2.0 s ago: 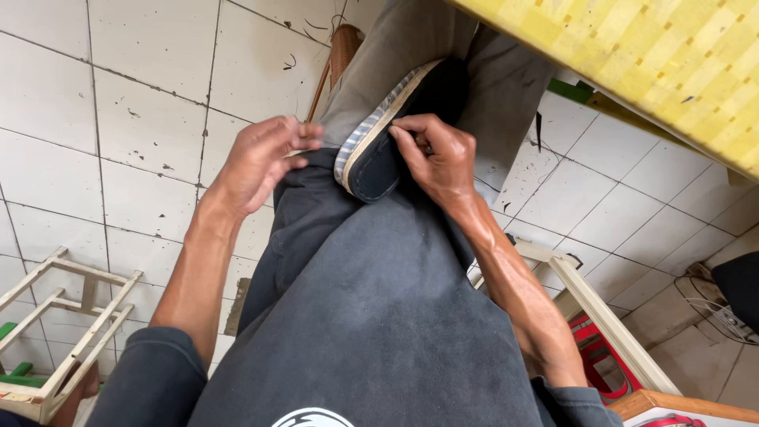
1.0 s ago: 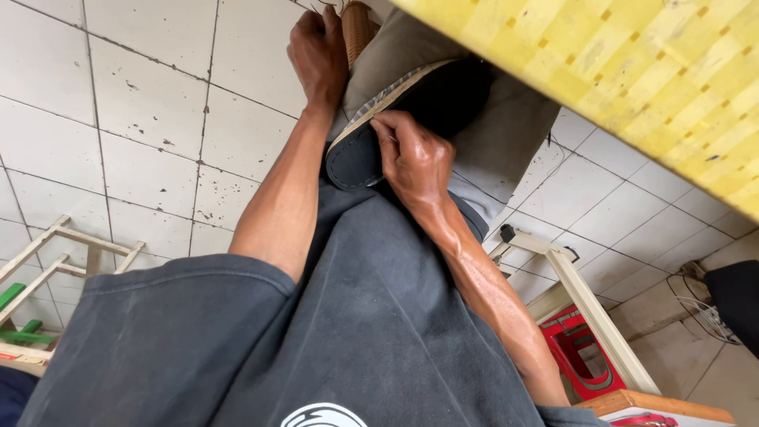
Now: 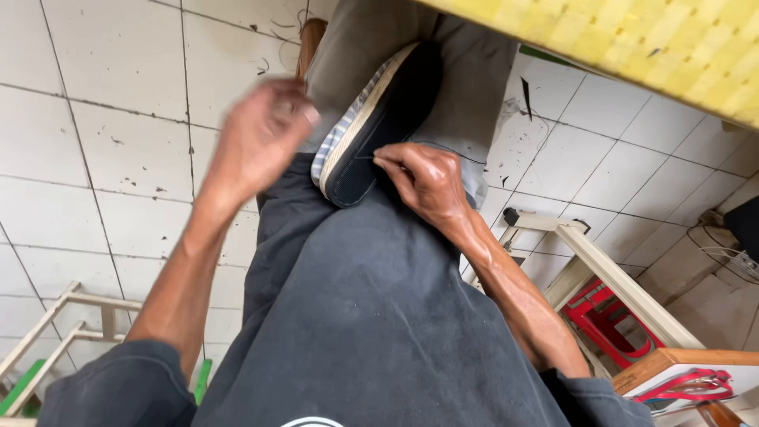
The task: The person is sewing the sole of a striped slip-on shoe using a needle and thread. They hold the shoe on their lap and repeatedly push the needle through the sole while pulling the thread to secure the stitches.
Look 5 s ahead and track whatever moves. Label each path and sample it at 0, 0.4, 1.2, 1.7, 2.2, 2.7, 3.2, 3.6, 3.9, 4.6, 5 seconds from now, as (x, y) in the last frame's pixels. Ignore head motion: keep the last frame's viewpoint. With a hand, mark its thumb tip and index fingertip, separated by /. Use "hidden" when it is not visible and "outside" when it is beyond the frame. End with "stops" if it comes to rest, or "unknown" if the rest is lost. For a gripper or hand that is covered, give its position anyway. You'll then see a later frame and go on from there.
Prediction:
striped canvas shoe with black sole: (377, 121) (394, 134) (352, 108) (354, 105) (356, 103) (364, 103) (376, 108) (368, 106) (369, 103) (462, 129) (452, 126)
stitching awl needle: hidden (425, 189) (375, 176) (360, 170) (361, 171) (372, 169) (389, 172) (380, 164) (390, 166) hidden hidden
black sewing thread: (365, 158) (394, 174) (357, 171) (436, 158) (436, 158) (436, 158) (436, 158) (436, 158) (434, 165) (429, 179) (425, 162)
left hand: (319, 109)/(315, 101) (377, 186)/(379, 157) (337, 180)/(335, 155) (342, 175)/(336, 152) (346, 175)/(339, 152) (352, 178)/(347, 153) (366, 179)/(364, 155) (362, 172)/(357, 153) (361, 170)/(356, 154) (431, 195)/(424, 171) (426, 157)/(422, 162)
right hand: (377, 160)/(381, 157) (422, 188)/(420, 185) (383, 205)/(378, 174) (372, 194)/(361, 169) (375, 194)/(364, 170) (388, 189)/(376, 169) (397, 185)/(395, 174) (382, 174)/(381, 167) (375, 168)/(374, 161) (462, 186)/(463, 178) (464, 181)/(463, 171)

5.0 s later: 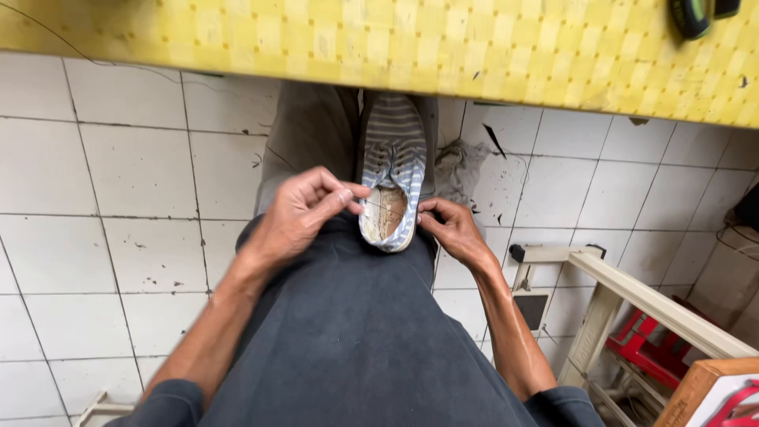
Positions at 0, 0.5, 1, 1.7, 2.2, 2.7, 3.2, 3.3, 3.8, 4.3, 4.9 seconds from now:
striped canvas shoe with black sole: (393, 172) (379, 171) (375, 181) (360, 178) (368, 183) (378, 184) (327, 191) (324, 183) (315, 179) (317, 182) (321, 187)
stitching awl needle: hidden hidden hidden hidden hidden hidden hidden (345, 208) (333, 214) (341, 220) (373, 239)
black sewing thread: (377, 206) (357, 201) (359, 195) hidden hidden hidden hidden hidden hidden hidden (352, 217)
left hand: (349, 194)/(349, 199) (322, 174)/(330, 183) (350, 187)/(355, 191) (361, 211)/(367, 220) (363, 221)/(362, 226) (356, 218)/(359, 231) (314, 226)/(325, 227) (288, 222)/(296, 218) (249, 180)/(258, 198) (293, 202)/(296, 203) (300, 191)/(289, 210)
right hand: (413, 215)/(411, 208) (406, 211)/(402, 204) (400, 217)/(400, 219) (376, 233)/(389, 221) (371, 237)/(383, 234) (384, 237)/(383, 219) (342, 230)/(354, 222) (321, 230)/(341, 218) (309, 232)/(330, 215) (324, 236)/(316, 202) (344, 242)/(346, 235)

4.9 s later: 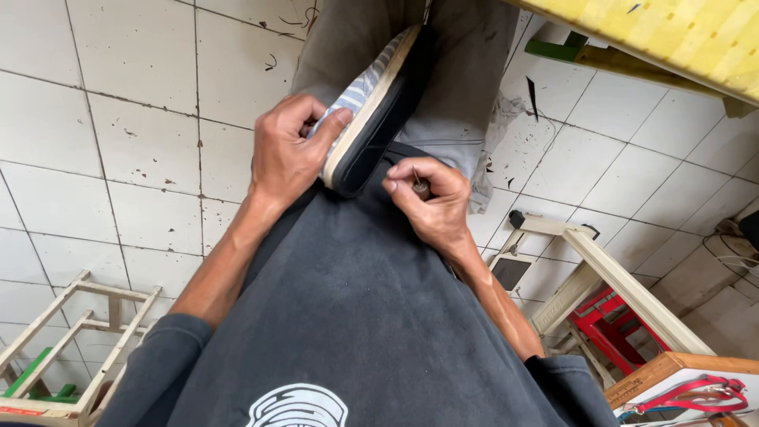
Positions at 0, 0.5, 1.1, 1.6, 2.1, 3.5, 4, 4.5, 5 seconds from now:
striped canvas shoe with black sole: (374, 110) (353, 116) (357, 118) stops
stitching awl needle: (420, 185) (393, 167) (436, 175) (391, 179) (388, 173) (452, 166) (380, 152) (369, 164) (369, 157)
black sewing thread: (385, 151) (356, 157) (377, 154) (364, 164) (363, 163) (393, 139) (369, 155) (366, 156) (392, 139)
left hand: (349, 111)/(330, 130) (323, 138)/(294, 160) (330, 137)/(300, 162) (336, 139)/(308, 163) (335, 138)/(309, 162) (329, 133)/(306, 153) stops
right hand: (385, 182)/(390, 174) (369, 167)/(366, 145) (430, 182)/(433, 165) (391, 186)/(389, 176) (387, 179)/(386, 169) (430, 161)/(431, 153) (389, 149)/(392, 155) (379, 164)/(380, 165) (374, 164)/(372, 157)

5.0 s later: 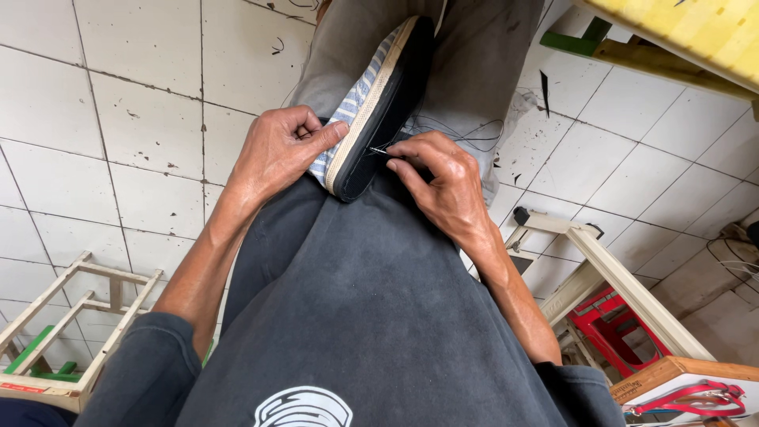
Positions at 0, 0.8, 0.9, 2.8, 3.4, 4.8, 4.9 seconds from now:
striped canvas shoe with black sole: (375, 109) (373, 110) (373, 109) (338, 97) (387, 111) (339, 91) (338, 87)
stitching awl needle: (384, 152) (387, 154) (387, 153) hidden (453, 170) (367, 105) (364, 103)
black sewing thread: (409, 133) (414, 131) (414, 130) (408, 145) (396, 157) (257, 35) (257, 32)
left hand: (345, 126)/(321, 147) (345, 126)/(322, 147) (346, 126)/(322, 146) (304, 106)/(305, 131) (368, 114)/(360, 122) (254, 38)/(266, 62) (250, 32)/(266, 60)
right hand: (389, 159)/(388, 151) (392, 160)/(391, 154) (394, 159)/(392, 152) (712, 289)/(730, 283) (428, 167)/(415, 156) (330, 90)/(330, 88) (326, 88)/(326, 85)

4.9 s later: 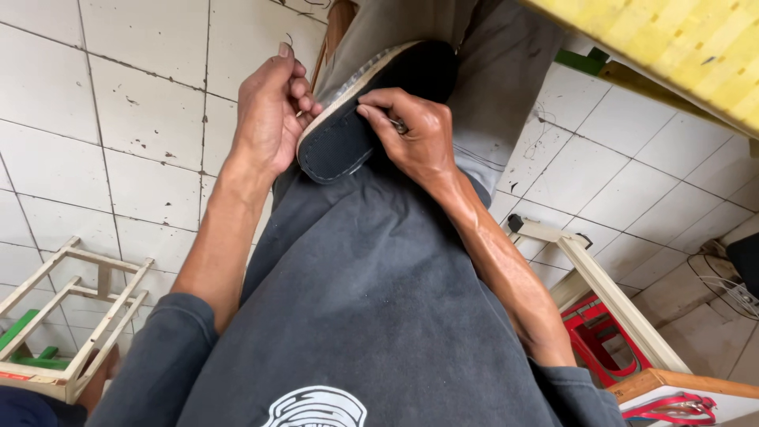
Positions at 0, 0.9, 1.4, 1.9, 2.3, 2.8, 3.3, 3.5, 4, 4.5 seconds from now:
striped canvas shoe with black sole: (372, 107) (385, 102) (394, 87) (395, 97) (390, 116) (414, 147) (391, 126) stops
stitching awl needle: (397, 123) (404, 130) (394, 124) (401, 132) (408, 148) (445, 204) (462, 232) (432, 212) (388, 168) (388, 168)
black sewing thread: (289, 42) outside (324, 5) (347, 56) (368, 103) (401, 176) (383, 174) (383, 174) (371, 173) (373, 172)
left hand: (289, 46)/(301, 73) outside/(337, 35) (333, 7)/(322, 42) (335, 22)/(336, 51) (276, 85)/(268, 70) (390, 191)/(398, 161) (359, 191)/(371, 155) (353, 180)/(361, 149) (357, 176)/(363, 149) (360, 176)/(366, 147)
right hand: (361, 107)/(361, 104) (376, 110)/(377, 105) (378, 101)/(379, 98) (378, 111)/(379, 108) (381, 129)/(384, 125) (419, 182)/(418, 181) (465, 226)/(474, 204) (425, 218)/(427, 188) (395, 198)/(391, 169) (399, 190)/(392, 167)

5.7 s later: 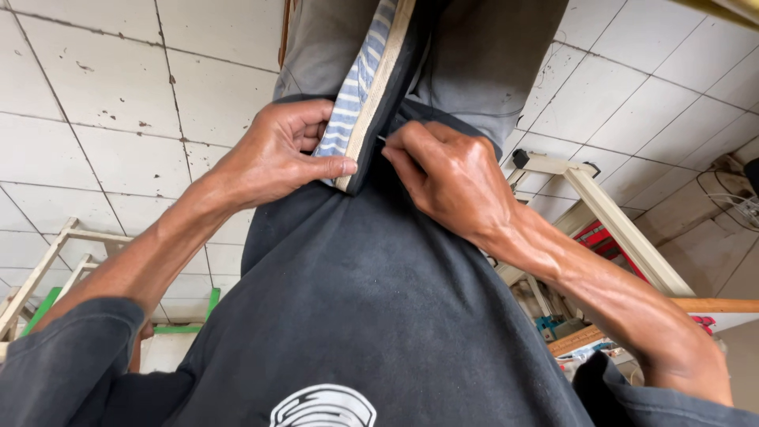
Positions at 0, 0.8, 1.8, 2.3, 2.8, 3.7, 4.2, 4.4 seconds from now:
striped canvas shoe with black sole: (375, 89) (474, 99) (468, 90) (460, 85) (463, 98) (428, 101) (433, 107) (428, 102)
stitching awl needle: (384, 140) (482, 154) (482, 151) hidden hidden (448, 138) (449, 148) (443, 152)
black sewing thread: hidden hidden (464, 152) (446, 141) hidden hidden hidden hidden
left hand: (363, 167)/(369, 122) (475, 188)/(501, 117) (484, 170)/(469, 166) (455, 131)/(456, 140) (456, 137)/(461, 133) (399, 131)/(394, 150) (403, 145)/(386, 165) (395, 140)/(388, 158)
right hand: (388, 150)/(392, 149) (483, 156)/(485, 144) (484, 146)/(482, 146) (479, 139)/(481, 126) (471, 153)/(472, 132) (425, 154)/(439, 149) (427, 164)/(437, 156) (425, 160)/(445, 155)

